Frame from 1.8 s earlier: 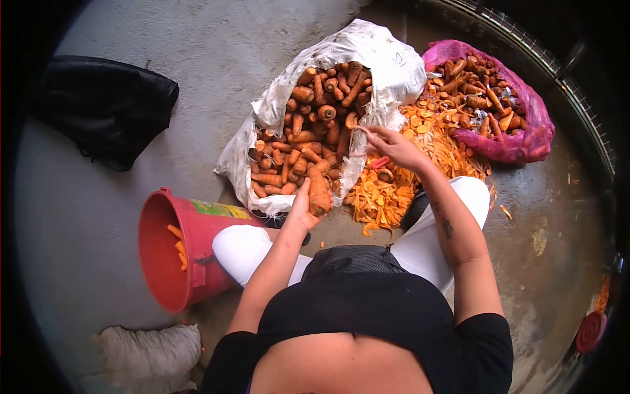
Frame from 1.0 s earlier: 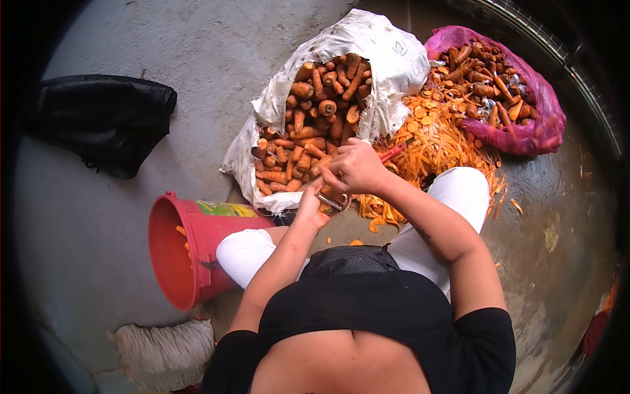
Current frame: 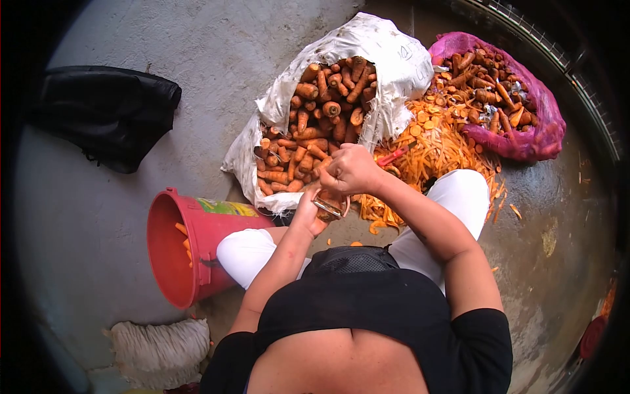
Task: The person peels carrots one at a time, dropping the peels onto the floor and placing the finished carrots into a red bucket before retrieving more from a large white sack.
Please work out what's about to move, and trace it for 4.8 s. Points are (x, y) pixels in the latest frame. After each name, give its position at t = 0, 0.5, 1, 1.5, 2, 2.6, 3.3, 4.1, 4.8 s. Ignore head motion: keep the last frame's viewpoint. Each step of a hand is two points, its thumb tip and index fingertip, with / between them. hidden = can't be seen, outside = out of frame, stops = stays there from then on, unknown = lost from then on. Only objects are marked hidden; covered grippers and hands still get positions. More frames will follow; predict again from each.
large carrot: (329, 197) (327, 203) (315, 193) (325, 194) (328, 203) (316, 197) (315, 197) (317, 191) (329, 200)
Y-shaped vegetable peeler: (333, 201) (366, 134) (336, 167) (334, 203) (346, 153) (326, 201) (324, 207) (325, 194) (351, 144)
left hand: (318, 177)/(336, 180) (317, 188)/(337, 195) (307, 179)/(323, 182) (317, 182)/(330, 182) (319, 187)/(338, 194) (307, 180)/(323, 181) (305, 181)/(322, 180) (309, 172)/(325, 174) (320, 186)/(338, 192)
right hand: (323, 172)/(337, 179) (366, 118)/(378, 131) (335, 151)/(346, 163) (329, 177)/(347, 184) (346, 129)/(360, 143) (319, 173)/(337, 182) (315, 178)/(335, 185) (322, 164)/(337, 173) (354, 125)/(366, 139)

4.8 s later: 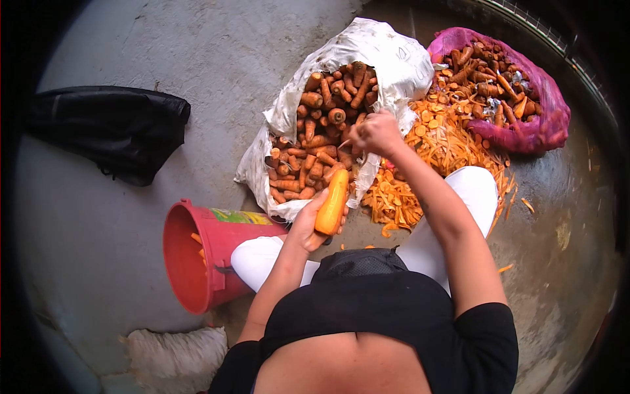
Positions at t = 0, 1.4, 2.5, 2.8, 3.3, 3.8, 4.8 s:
large carrot: (333, 203) (317, 199) (320, 203) (324, 207) (318, 200) (322, 206) (325, 210)
Y-shaped vegetable peeler: (352, 148) (332, 164) (330, 194) (328, 212) (347, 142) (328, 204) (362, 135)
left hand: (323, 190)/(341, 195) (305, 186)/(324, 189) (310, 186)/(326, 190) (314, 186)/(330, 189) (306, 185)/(329, 187) (313, 186)/(330, 188) (312, 195)/(331, 201)
right hand: (354, 129)/(367, 142) (337, 145)/(347, 159) (322, 169)/(337, 177) (321, 187)/(335, 190) (351, 119)/(361, 140) (321, 175)/(334, 182) (359, 118)/(370, 132)

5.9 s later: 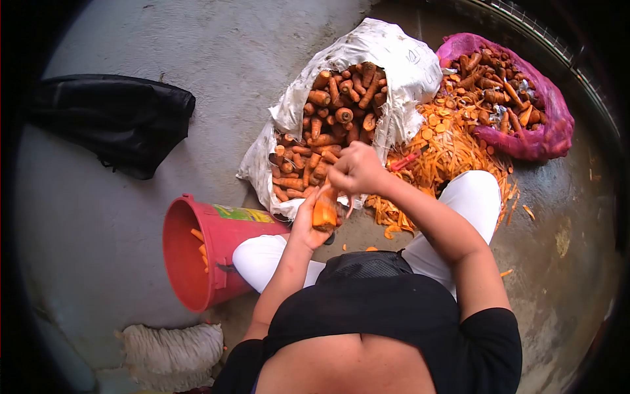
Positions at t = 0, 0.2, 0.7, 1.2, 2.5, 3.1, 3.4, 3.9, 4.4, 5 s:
Y-shaped vegetable peeler: (340, 197) (335, 208) (338, 189) (360, 139) (347, 163) (332, 216) (364, 144) (334, 215) (346, 157) (338, 197)
left hand: (314, 186)/(333, 188) (319, 188)/(336, 190) (316, 192)/(334, 195) (316, 196)/(337, 199) (324, 200)/(342, 203) (318, 197)/(333, 196) (322, 197)/(342, 199) (319, 197)/(334, 197) stops
right hand: (330, 169)/(345, 178) (327, 180)/(344, 188) (334, 163)/(346, 173) (363, 114)/(374, 131) (350, 140)/(362, 154) (323, 189)/(339, 195) (362, 123)/(376, 140) (327, 184)/(344, 192) (347, 133)/(357, 149) (331, 168)/(344, 176)

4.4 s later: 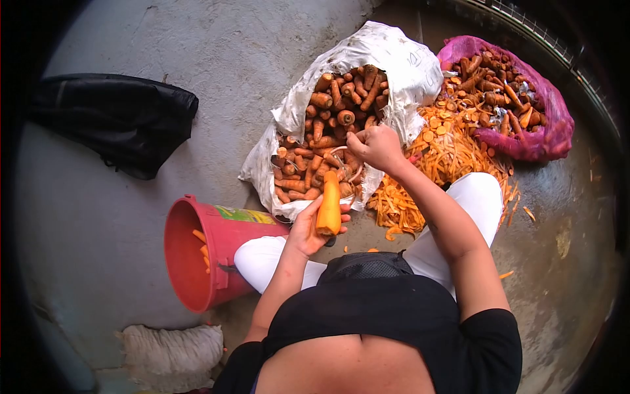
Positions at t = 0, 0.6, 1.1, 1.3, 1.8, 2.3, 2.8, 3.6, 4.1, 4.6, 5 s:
Y-shaped vegetable peeler: (348, 159) (340, 197) (336, 194) (333, 209) (338, 181) (356, 147) (374, 135) (365, 142) (335, 202) (347, 155) (358, 153)
left hand: (316, 194)/(338, 195) (319, 195)/(338, 197) (316, 193)/(335, 197) (318, 194)/(337, 200) (314, 199)/(332, 203) (313, 205)/(331, 208) (315, 204)/(334, 211) (315, 204)/(334, 213) (315, 197)/(336, 203) (313, 198)/(332, 203) (316, 201)/(337, 209)
right hand: (349, 135)/(359, 150) (333, 168)/(345, 176) (330, 168)/(345, 176) (326, 182)/(340, 189) (336, 158)/(349, 169) (357, 126)/(364, 140) (374, 114)/(386, 129) (365, 123)/(378, 139) (330, 176)/(348, 183) (351, 131)/(357, 146) (357, 128)/(373, 141)

